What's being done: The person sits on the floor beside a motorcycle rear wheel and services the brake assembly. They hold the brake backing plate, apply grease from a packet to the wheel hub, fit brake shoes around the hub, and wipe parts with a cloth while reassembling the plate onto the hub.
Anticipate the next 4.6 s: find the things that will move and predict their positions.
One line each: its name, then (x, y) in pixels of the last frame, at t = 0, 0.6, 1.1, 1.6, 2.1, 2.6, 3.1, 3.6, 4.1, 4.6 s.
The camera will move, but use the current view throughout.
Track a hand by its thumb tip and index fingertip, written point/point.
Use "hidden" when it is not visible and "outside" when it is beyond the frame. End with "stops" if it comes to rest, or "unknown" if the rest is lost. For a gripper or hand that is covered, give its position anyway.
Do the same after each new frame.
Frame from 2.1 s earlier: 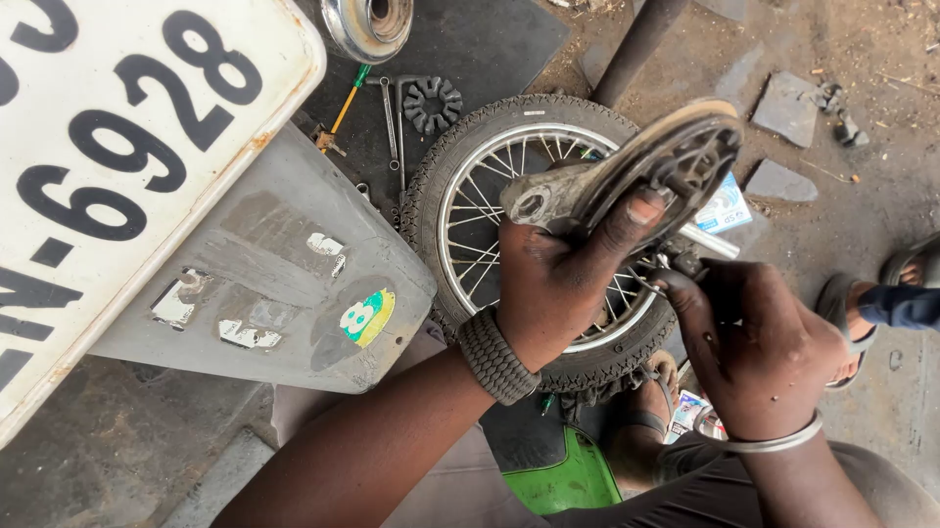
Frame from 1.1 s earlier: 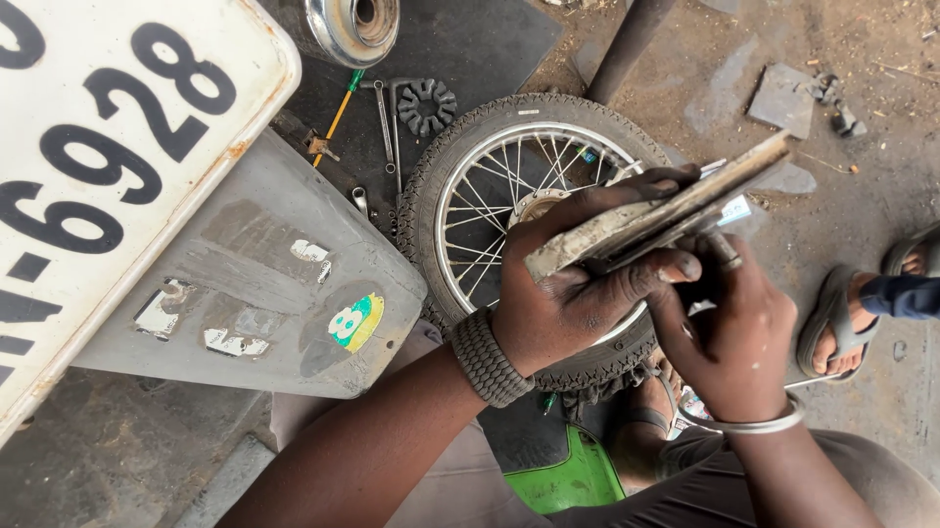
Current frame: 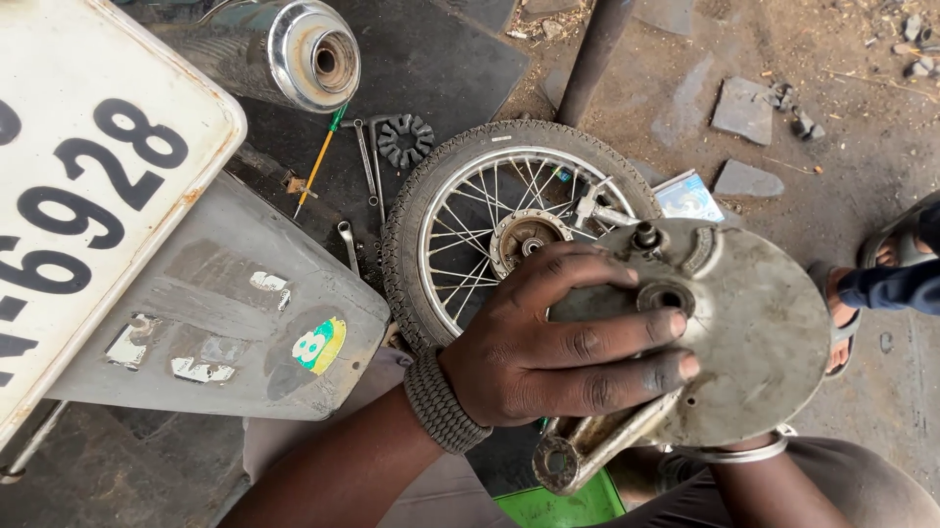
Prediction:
round metal brake backing plate: (687, 334) (592, 196) (547, 171) (553, 193) (592, 235) (567, 209) (544, 162) (540, 154) (535, 169) (547, 176)
small steel brake cam shaft: (646, 238) (642, 261) (673, 256) (775, 245) hidden hidden hidden hidden hidden hidden
red oil can with long spout: hidden hidden hidden (728, 398) (728, 398) (728, 398) (771, 329) (660, 417) (644, 412) (630, 410)
left hand: (650, 400)/(689, 377) (573, 269)/(559, 213) (518, 205)/(515, 171) (476, 177)/(511, 161) (517, 202)/(560, 188) (523, 182)/(542, 163) (500, 171)/(507, 156) (478, 158)/(519, 141) (483, 164)/(499, 145) (507, 173)/(517, 158)
right hand: (760, 278)/(681, 244) (659, 290)/(677, 274) (698, 287)/(712, 272) (818, 271)/(817, 265) unknown

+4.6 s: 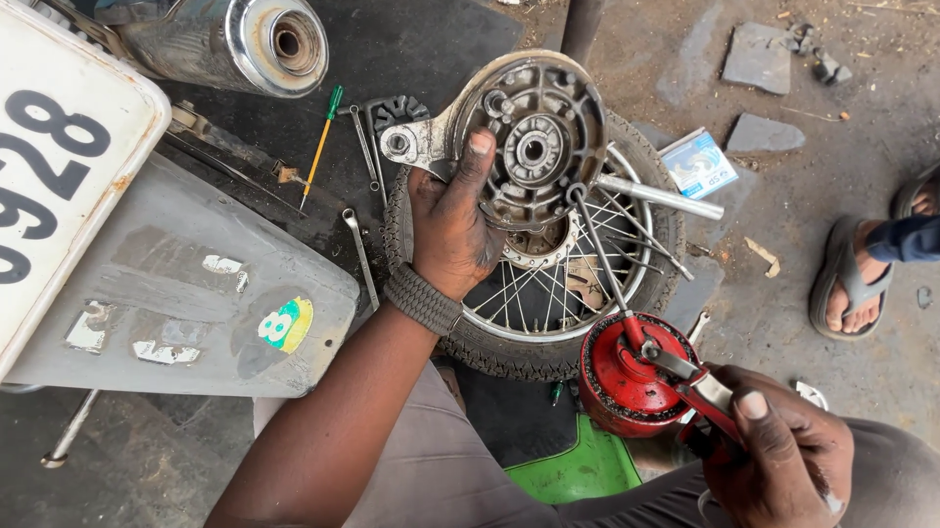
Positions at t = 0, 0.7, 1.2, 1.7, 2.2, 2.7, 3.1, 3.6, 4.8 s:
round metal brake backing plate: (526, 141) (542, 145) (597, 172) (571, 172) (559, 184) (639, 218) (727, 265) (752, 296) (796, 349)
small steel brake cam shaft: hidden hidden hidden hidden hidden (635, 281) (673, 299) hidden hidden
red oil can with long spout: (640, 374) (687, 365) (697, 345) (698, 320) (700, 344) stops
left hand: (481, 142)/(497, 127) (520, 172)/(501, 88) (575, 222)/(555, 123) (545, 204)/(522, 116) (528, 217)/(513, 131) (604, 291)/(577, 153) (675, 366)/(692, 217) (693, 408)/(743, 287) (713, 461)/(838, 433)
right hand: (758, 401)/(720, 377) (790, 392)/(739, 377) (696, 334)/(687, 362) (679, 343)/(681, 342) (656, 375)/(677, 385) (647, 300)/(634, 274) (659, 311)/(684, 293) (653, 319)/(686, 280) (631, 342)/(669, 276)

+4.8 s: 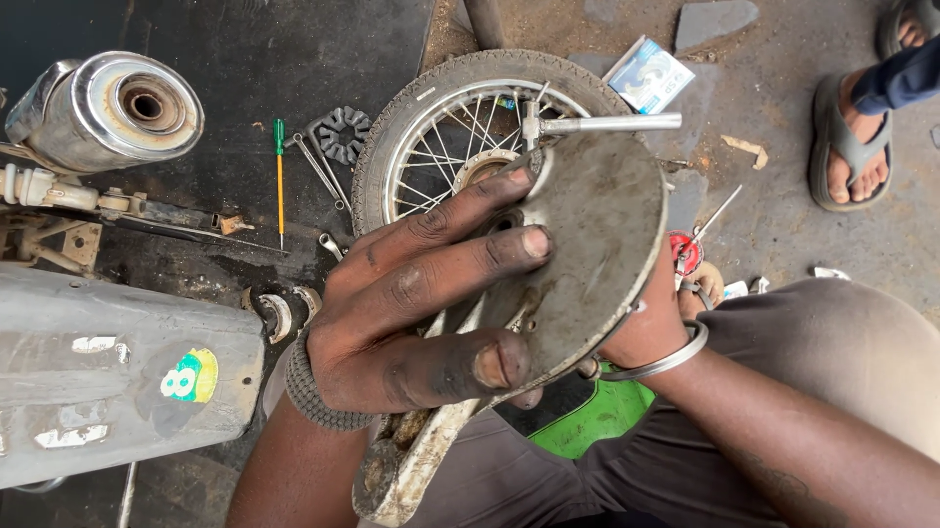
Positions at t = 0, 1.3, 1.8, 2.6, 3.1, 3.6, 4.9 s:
round metal brake backing plate: (566, 264) (598, 314) (451, 226) (423, 168) (426, 178) (426, 177) (340, 134)
small steel brake cam shaft: hidden (541, 214) (552, 236) (521, 253) (532, 259) (532, 257) (470, 214)
left hand: (539, 402)/(554, 355) (587, 452)/(609, 452) (420, 373)/(364, 215) (299, 153)/(377, 116) (339, 243)/(359, 195) (360, 275)/(324, 198) (203, 144)/(280, 107)
right hand: (544, 286)/(565, 206) (629, 213)/(570, 201) (551, 254)/(562, 216) (527, 279)/(549, 262) (522, 279)/(552, 262) (521, 278)/(554, 261) (486, 251)/(492, 234)

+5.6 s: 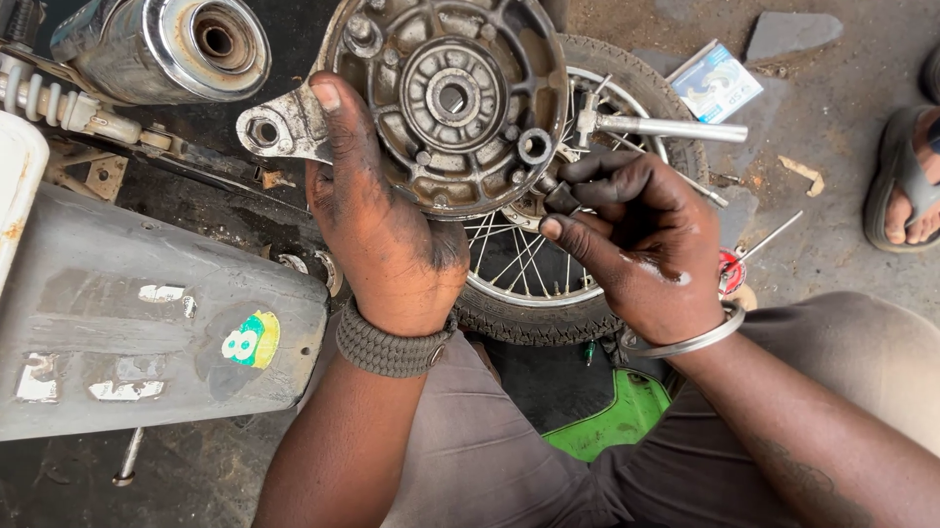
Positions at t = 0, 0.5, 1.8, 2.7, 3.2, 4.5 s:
round metal brake backing plate: (445, 100) (459, 105) (471, 105) (498, 130) (491, 125) (551, 238)
small steel brake cam shaft: (555, 192) (556, 191) (564, 178) (566, 294) (612, 233) (570, 141)
left hand: (320, 105)/(382, 59) (373, 156)/(363, 116) (410, 141)/(348, 80) (349, 127)/(419, 77) (438, 106)/(456, 113) (587, 175)/(590, 153)
right hand: (559, 228)/(597, 202) (558, 223)/(604, 210) (566, 207)/(596, 176) (593, 254)/(559, 176) (646, 227)/(621, 166) (594, 190)/(611, 127)

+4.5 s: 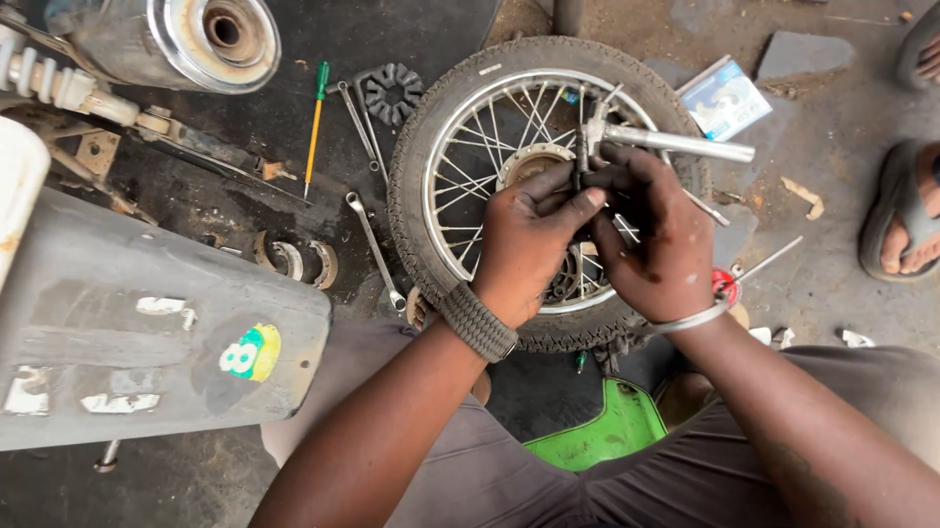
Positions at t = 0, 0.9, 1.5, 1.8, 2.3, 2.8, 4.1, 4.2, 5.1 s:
small steel brake cam shaft: (582, 158) (568, 213) (596, 219) (579, 208) (604, 217) (584, 197) (621, 190) (628, 194) (631, 259)
dirty grey cloth: (621, 346) (621, 346) (621, 346) (621, 346) (621, 346) (621, 346) (617, 293) (629, 286) (669, 300)
left hand: (597, 195)/(600, 171) (557, 213)/(562, 212) (584, 236)/(586, 212) (575, 210)/(570, 212) (585, 232)/(582, 213) (560, 205)/(564, 224) (599, 214)/(616, 217) (604, 220)/(614, 221) (635, 281)/(631, 256)
right hand: (603, 210)/(626, 149) (592, 209)/(578, 183) (614, 229)/(607, 208) (618, 239)/(588, 203) (607, 227)/(605, 215) (609, 213)/(623, 190) (615, 283)/(624, 243) (627, 258)/(635, 235) (671, 240)/(661, 229)

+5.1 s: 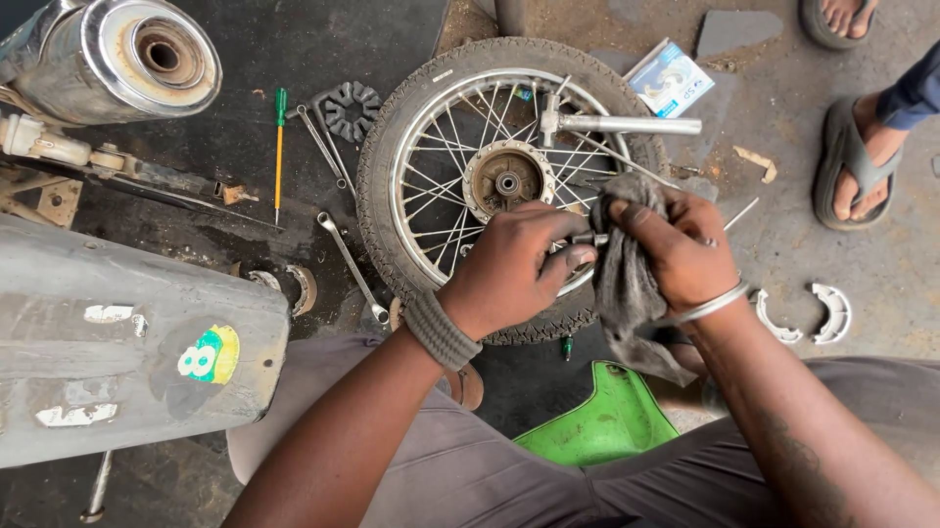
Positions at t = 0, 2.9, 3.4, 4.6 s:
small steel brake cam shaft: (587, 239) (554, 170) (546, 183) (529, 190)
dirty grey cloth: (632, 276) (565, 248) (565, 248) hidden
small printed grease packet: hidden (775, 221) (535, 314) (522, 296)
left hand: (593, 260)/(587, 237) (555, 197)/(550, 203) (546, 195)/(530, 197) (527, 210)/(512, 203)
right hand: (627, 217)/(617, 208) (846, 218)/(852, 223) (567, 230)/(588, 243) (555, 253)/(536, 233)

